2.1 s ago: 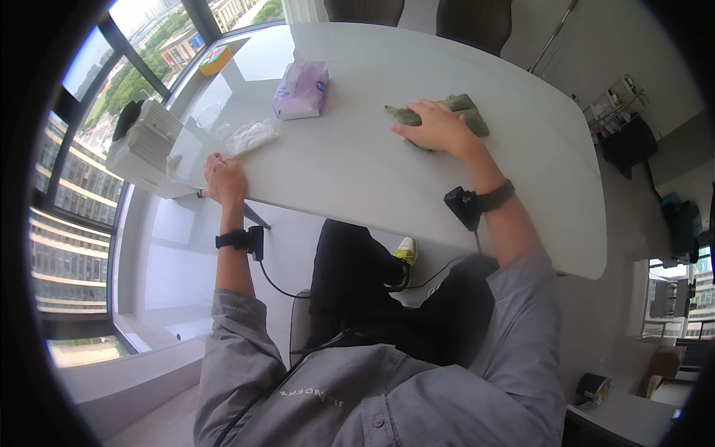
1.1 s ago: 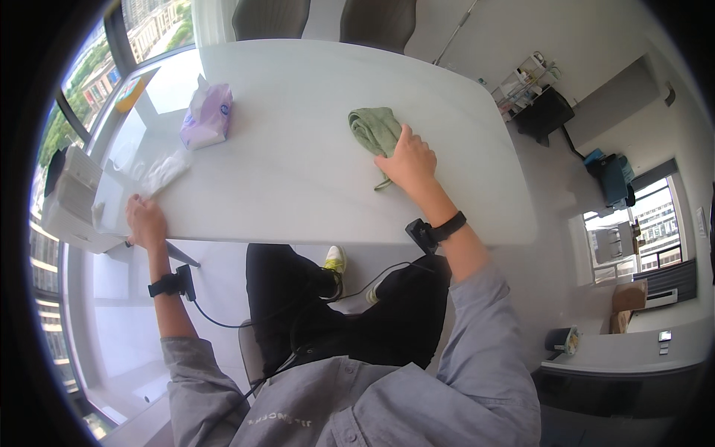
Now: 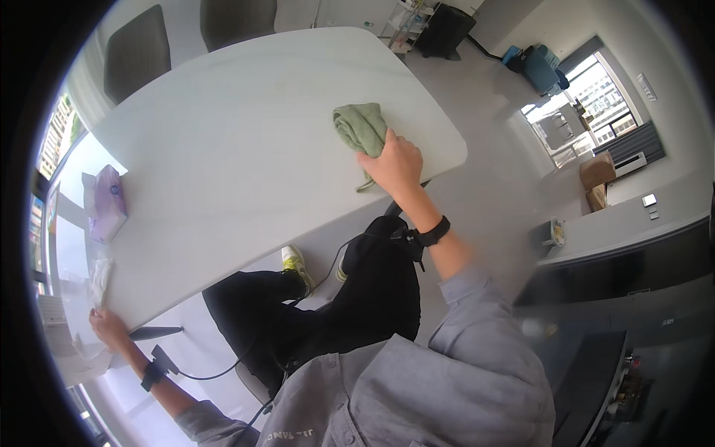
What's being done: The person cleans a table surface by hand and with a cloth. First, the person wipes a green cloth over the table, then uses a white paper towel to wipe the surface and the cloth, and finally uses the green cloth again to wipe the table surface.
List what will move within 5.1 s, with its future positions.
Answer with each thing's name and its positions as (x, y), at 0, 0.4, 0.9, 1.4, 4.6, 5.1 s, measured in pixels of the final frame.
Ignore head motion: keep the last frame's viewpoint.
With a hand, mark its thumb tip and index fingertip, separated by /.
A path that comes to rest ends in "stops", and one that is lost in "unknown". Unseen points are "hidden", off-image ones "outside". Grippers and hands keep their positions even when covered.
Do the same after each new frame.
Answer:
green cloth: (364, 132) (224, 208) (275, 95) (445, 98) (212, 242) (212, 242)
left hand: (97, 306)/(91, 306) (99, 304)/(95, 305) (97, 319)/(93, 319) (97, 331)/(93, 331) (192, 425)/(191, 417) (260, 394)/(257, 384)
right hand: (365, 153)/(388, 138) (246, 229)/(246, 184) (290, 109)/(300, 84) (439, 87)/(445, 94) unknown

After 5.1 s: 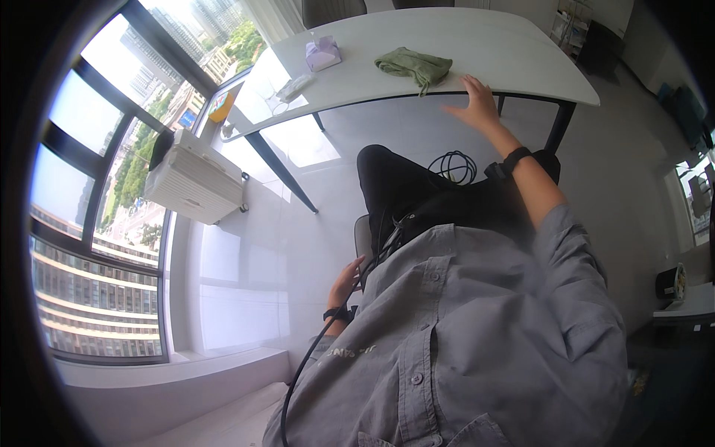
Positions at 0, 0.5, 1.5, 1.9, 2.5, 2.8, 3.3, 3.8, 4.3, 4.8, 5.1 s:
left hand: (362, 255)/(362, 258) (378, 258)/(379, 269) stops
right hand: (454, 102)/(464, 75) (472, 105)/(466, 79) stops

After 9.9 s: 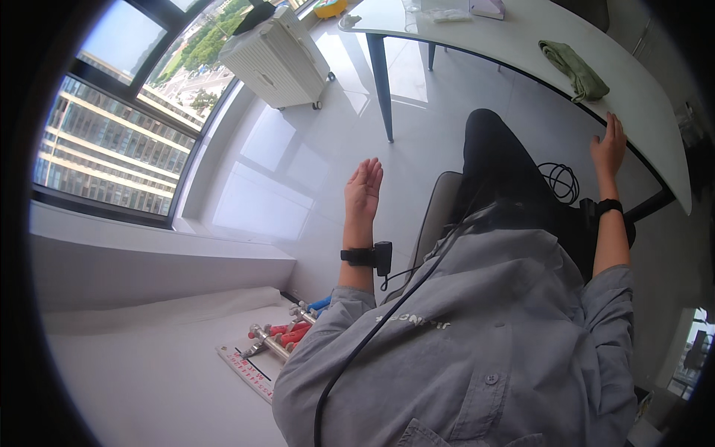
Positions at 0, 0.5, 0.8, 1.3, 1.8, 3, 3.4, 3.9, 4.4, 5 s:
left hand: (358, 158)/(366, 152) (366, 120)/(394, 92) (485, 112)/(475, 32) (515, 151)/(494, 46) (529, 167)/(516, 52) (361, 82)/(363, 29) (446, 158)/(420, 35) (581, 239)/(609, 139) (583, 222)/(606, 138) (361, 84)/(362, 38)
right hand: (603, 128)/(609, 107) (566, 98)/(563, 88) (497, 109)/(489, 52) (520, 144)/(514, 65) (523, 147)/(526, 71) (417, 219)/(420, 130) (457, 211)/(470, 107) (633, 158)/(656, 95) unknown

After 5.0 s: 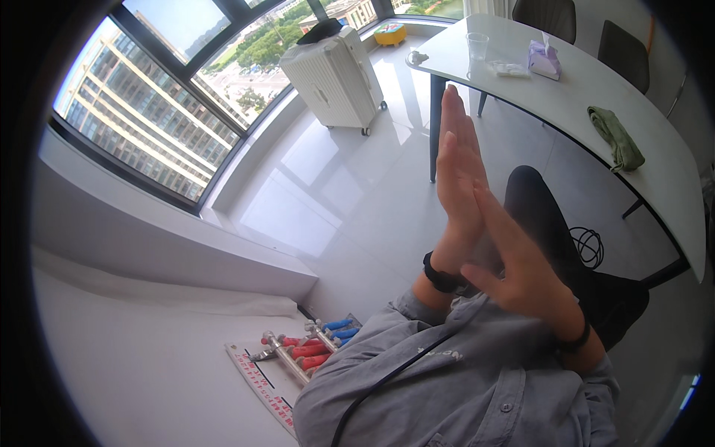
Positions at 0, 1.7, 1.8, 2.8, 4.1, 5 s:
left hand: (446, 135)/(448, 89) (476, 149)/(493, 94) (469, 144)/(486, 90) (559, 210)/(586, 177) (425, 169)/(420, 88) (499, 214)/(564, 240)
right hand: (471, 263)/(485, 187) (503, 221)/(510, 166) (497, 223)/(504, 167) (563, 206)/(604, 144) (472, 278)/(464, 213) (466, 297)/(489, 206)

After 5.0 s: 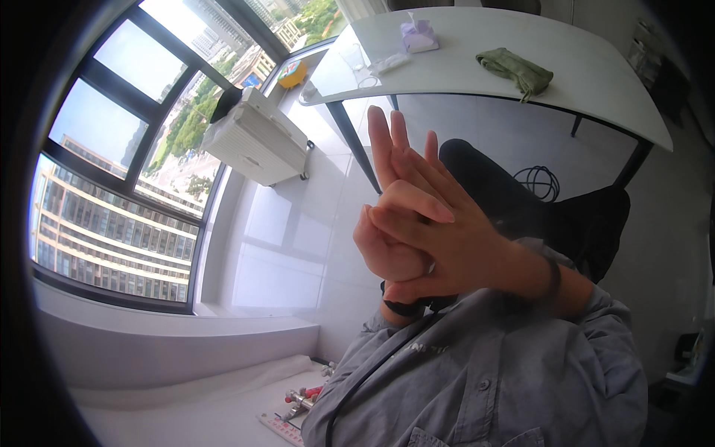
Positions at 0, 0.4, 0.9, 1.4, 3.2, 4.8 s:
left hand: (360, 220)/(426, 213) (349, 214)/(400, 214) (364, 201)/(410, 209) (357, 206)/(399, 214) (330, 195)/(347, 131) (472, 189)/(451, 134)
right hand: (391, 297)/(372, 211) (392, 298)/(381, 211) (390, 289)/(379, 218) (390, 287)/(365, 209) (363, 229)/(364, 151) (471, 133)/(416, 131)

